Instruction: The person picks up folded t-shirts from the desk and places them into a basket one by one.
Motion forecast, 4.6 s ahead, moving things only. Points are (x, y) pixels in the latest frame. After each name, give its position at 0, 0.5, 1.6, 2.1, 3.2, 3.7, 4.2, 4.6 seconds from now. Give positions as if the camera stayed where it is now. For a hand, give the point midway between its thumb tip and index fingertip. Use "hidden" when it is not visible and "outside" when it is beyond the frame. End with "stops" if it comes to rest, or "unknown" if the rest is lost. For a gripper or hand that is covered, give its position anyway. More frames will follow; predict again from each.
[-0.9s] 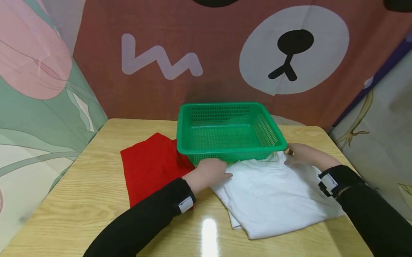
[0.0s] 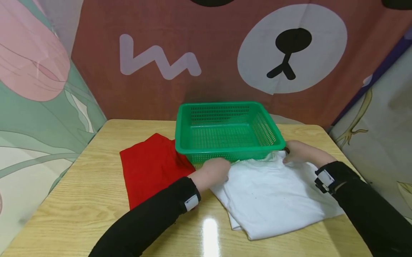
white folded t-shirt: (274, 195) (277, 197) (274, 192) (268, 191) (244, 156) (240, 144) (236, 129) (236, 113)
left hand: (227, 175) (228, 174) (229, 168) (225, 167) (200, 134) (192, 115) (185, 98) (185, 84)
right hand: (281, 156) (286, 160) (300, 157) (302, 156) (294, 132) (294, 114) (291, 95) (291, 76)

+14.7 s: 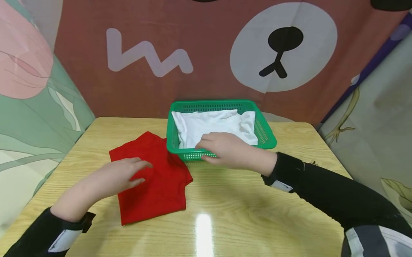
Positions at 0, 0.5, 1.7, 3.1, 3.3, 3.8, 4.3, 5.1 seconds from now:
red folded t-shirt: (153, 178) (153, 178) (152, 182) (191, 206) (195, 205) (211, 204) (226, 204) (228, 201)
left hand: (148, 177) (137, 181) (155, 169) (179, 195) (184, 198) (201, 202) (216, 202) (214, 189)
right hand: (201, 156) (186, 195) (179, 203) (220, 206) (225, 205) (241, 202) (253, 198) (251, 195)

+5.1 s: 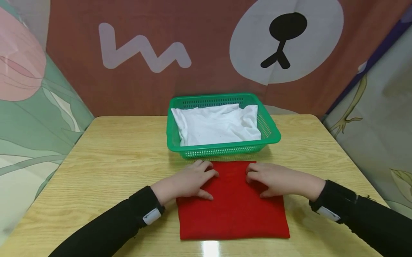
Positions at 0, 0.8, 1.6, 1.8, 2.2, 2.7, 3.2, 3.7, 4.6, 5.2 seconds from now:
red folded t-shirt: (232, 200) (231, 199) (231, 201) (231, 201) (231, 201) (229, 199) (228, 197) (225, 188) (220, 171) (220, 155)
left hand: (217, 187) (211, 173) (206, 174) (206, 174) (203, 176) (200, 177) (198, 177) (196, 171) (189, 157) (190, 144)
right hand: (256, 192) (253, 173) (252, 172) (252, 172) (255, 173) (256, 171) (256, 168) (258, 163) (260, 154) (263, 140)

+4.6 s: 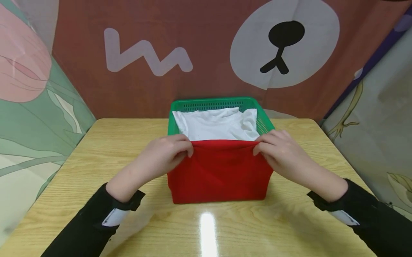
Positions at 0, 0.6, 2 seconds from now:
red folded t-shirt: (221, 171) (220, 156) (226, 121)
left hand: (190, 157) (191, 145) (190, 99)
right hand: (259, 155) (262, 142) (272, 96)

